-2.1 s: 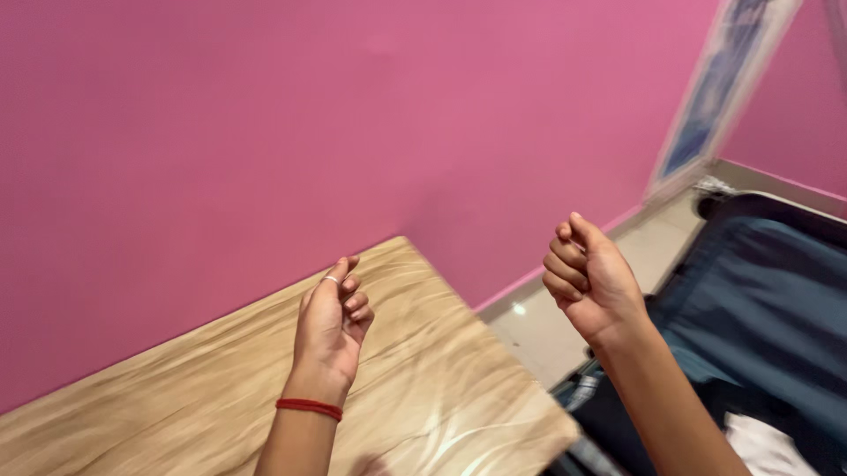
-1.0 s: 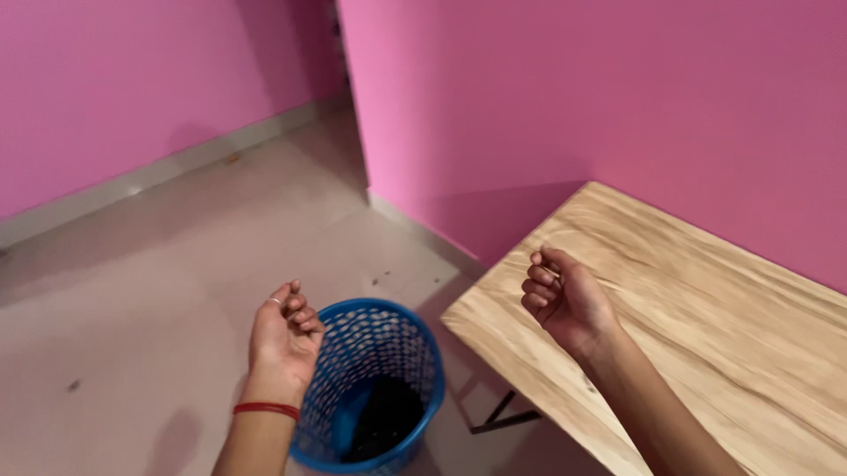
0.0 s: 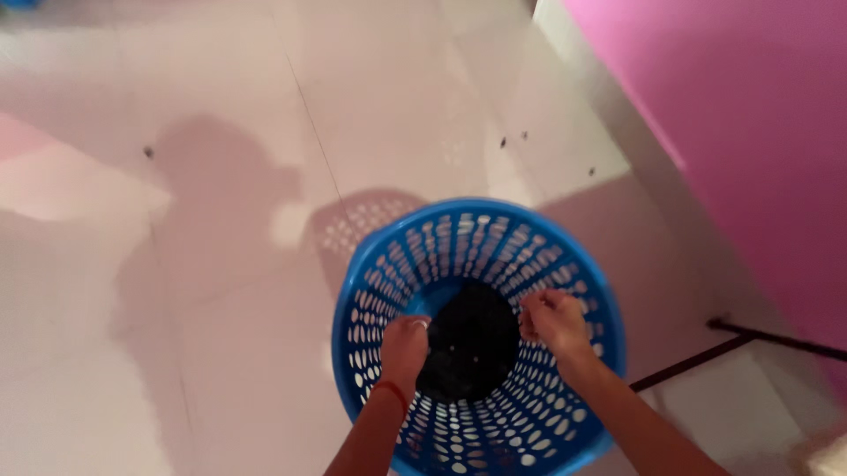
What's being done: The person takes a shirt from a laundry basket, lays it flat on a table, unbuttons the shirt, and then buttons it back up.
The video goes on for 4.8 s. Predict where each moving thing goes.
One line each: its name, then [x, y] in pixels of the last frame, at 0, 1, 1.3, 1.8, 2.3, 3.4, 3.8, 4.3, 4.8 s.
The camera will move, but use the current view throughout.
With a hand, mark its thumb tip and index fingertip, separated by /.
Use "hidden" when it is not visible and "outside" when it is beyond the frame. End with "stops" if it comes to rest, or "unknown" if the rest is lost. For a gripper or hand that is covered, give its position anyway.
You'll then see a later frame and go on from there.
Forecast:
dark green button-up shirt: [468, 344] [467, 311] [456, 309] [516, 259] outside hidden hidden hidden hidden
left hand: [421, 322]/[432, 316] [426, 318]/[422, 318] [438, 328]/[419, 294] [464, 229]/[455, 219] unknown
right hand: [526, 294]/[519, 306] [448, 325]/[456, 321] [453, 296]/[456, 297] [567, 233]/[583, 229] unknown

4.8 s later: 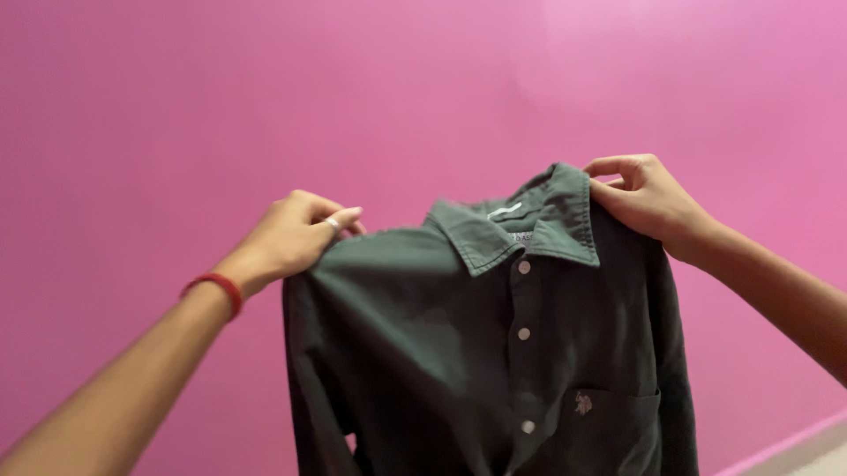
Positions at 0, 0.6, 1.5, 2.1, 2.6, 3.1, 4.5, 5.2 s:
dark green button-up shirt: [496, 350] outside outside outside outside outside outside outside
left hand: [359, 212]/[358, 233] [517, 361]/[486, 385] outside [478, 454]/[476, 449] outside outside outside outside
right hand: [581, 181]/[571, 185] [750, 348]/[747, 378] outside outside outside outside outside outside

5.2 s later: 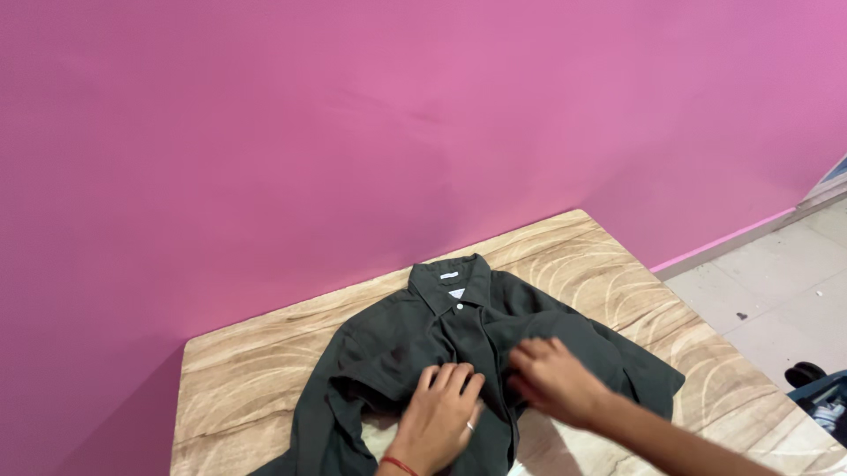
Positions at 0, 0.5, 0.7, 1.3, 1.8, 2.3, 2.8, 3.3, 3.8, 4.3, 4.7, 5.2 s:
dark green button-up shirt: [470, 357] [469, 372] [472, 379] [463, 372] [511, 366] [484, 394] [467, 401] [456, 369] [469, 362] [460, 365] [471, 350] [496, 305]
left hand: [473, 401]/[482, 378] [433, 414]/[439, 396] [443, 411]/[444, 404] [391, 272]/[389, 285] [404, 295]/[399, 303] [425, 395]/[418, 385] [406, 384]/[396, 385] [407, 393]/[376, 355] [427, 390]/[402, 401] [359, 346]/[299, 329] [365, 364]/[351, 358] [422, 331]/[417, 325]
right hand: [519, 381]/[516, 364] [533, 423]/[520, 400] [552, 386]/[538, 373] [576, 367]/[550, 318] [674, 330]/[639, 306] [631, 311]/[604, 293] [601, 373]/[584, 357] [558, 332]/[559, 316] [584, 238]/[583, 227] [511, 290]/[537, 300] [548, 261]/[546, 258] [420, 181]/[423, 180]

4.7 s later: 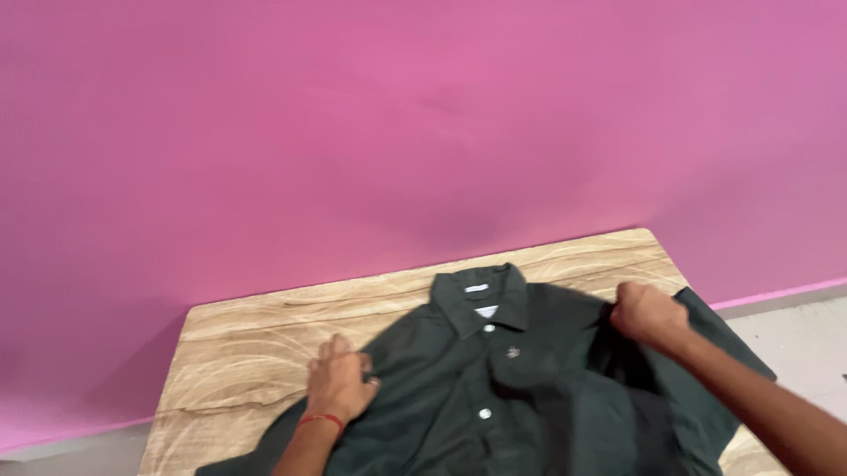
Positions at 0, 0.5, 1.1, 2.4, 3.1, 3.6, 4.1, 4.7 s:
dark green button-up shirt: [490, 397] [516, 371] [380, 384] [369, 392] [387, 397] [374, 406] [380, 420] [385, 427]
left hand: [374, 381]/[362, 369] [424, 376]/[417, 371] [254, 453]/[234, 428] [373, 432]/[355, 396] [371, 415]/[351, 386] [358, 466]/[340, 430] outside/[293, 445] [322, 470]/[320, 466]
right hand: [618, 308]/[618, 303] [463, 194]/[469, 192] [535, 345]/[536, 311] [511, 381]/[497, 391] [598, 358]/[592, 338] [545, 413]/[542, 416] [634, 327]/[644, 316] outside

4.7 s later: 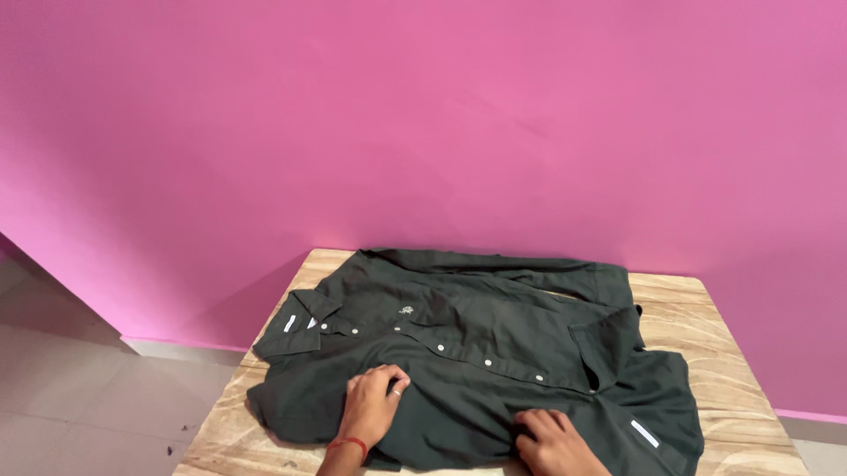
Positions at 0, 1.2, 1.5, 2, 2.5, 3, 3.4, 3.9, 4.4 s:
dark green button-up shirt: [463, 368] [479, 386] [488, 342] [497, 167] [457, 240] [445, 317] [455, 355] [437, 348] [455, 335]
left hand: [408, 383]/[406, 382] [277, 358]/[298, 345] [292, 248]/[285, 262] [189, 12]/[217, 28] [237, 273]/[258, 257] [221, 367]/[235, 358] [334, 422]/[326, 352] [454, 387]/[443, 362] [461, 374]/[449, 338]
right hand: [524, 456]/[522, 445] [704, 369]/[669, 355] [686, 270]/[668, 256] [787, 5]/outside [681, 241]/[651, 230] [682, 350]/[667, 349] [656, 406]/[636, 376] [590, 450]/[593, 433] [651, 461]/[651, 462]

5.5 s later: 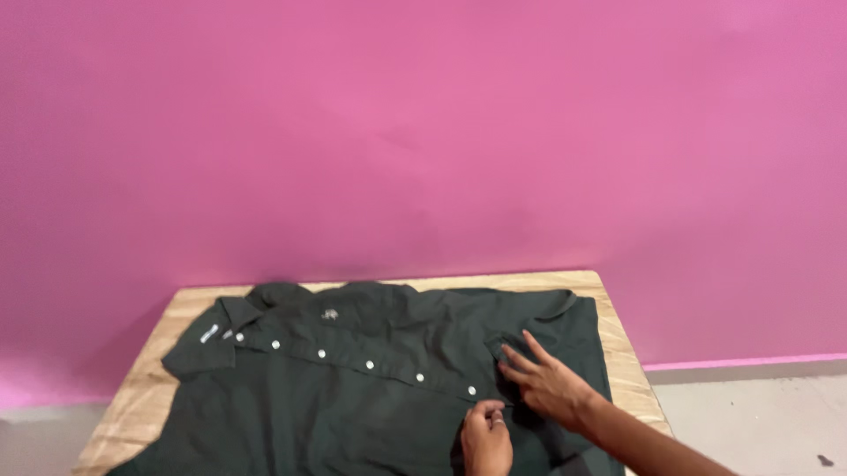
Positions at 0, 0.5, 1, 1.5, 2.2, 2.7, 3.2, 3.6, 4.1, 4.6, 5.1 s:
dark green button-up shirt: [384, 390] [366, 388] [377, 385] [376, 385] [375, 385] [373, 388] [372, 392] [380, 386] [383, 377] [371, 375] [376, 371]
left hand: [496, 408]/[499, 401] [492, 416]/[485, 384] [510, 390]/[492, 379] [498, 385]/[494, 389] [501, 390]/[496, 389] [496, 381]/[492, 383] [491, 381]/[490, 375] [473, 370]/[470, 373] [415, 377]/[394, 360] [364, 410]/[341, 376] [412, 389]/[400, 373]
right hand: [540, 398]/[528, 386] [568, 441]/[570, 433] [503, 375]/[503, 376] [506, 373]/[506, 380] [497, 376]/[502, 373] [493, 370]/[501, 369] [496, 367]/[503, 367] [512, 362]/[517, 373] [512, 423]/[513, 396] [498, 452]/[492, 424] [518, 406]/[538, 404]

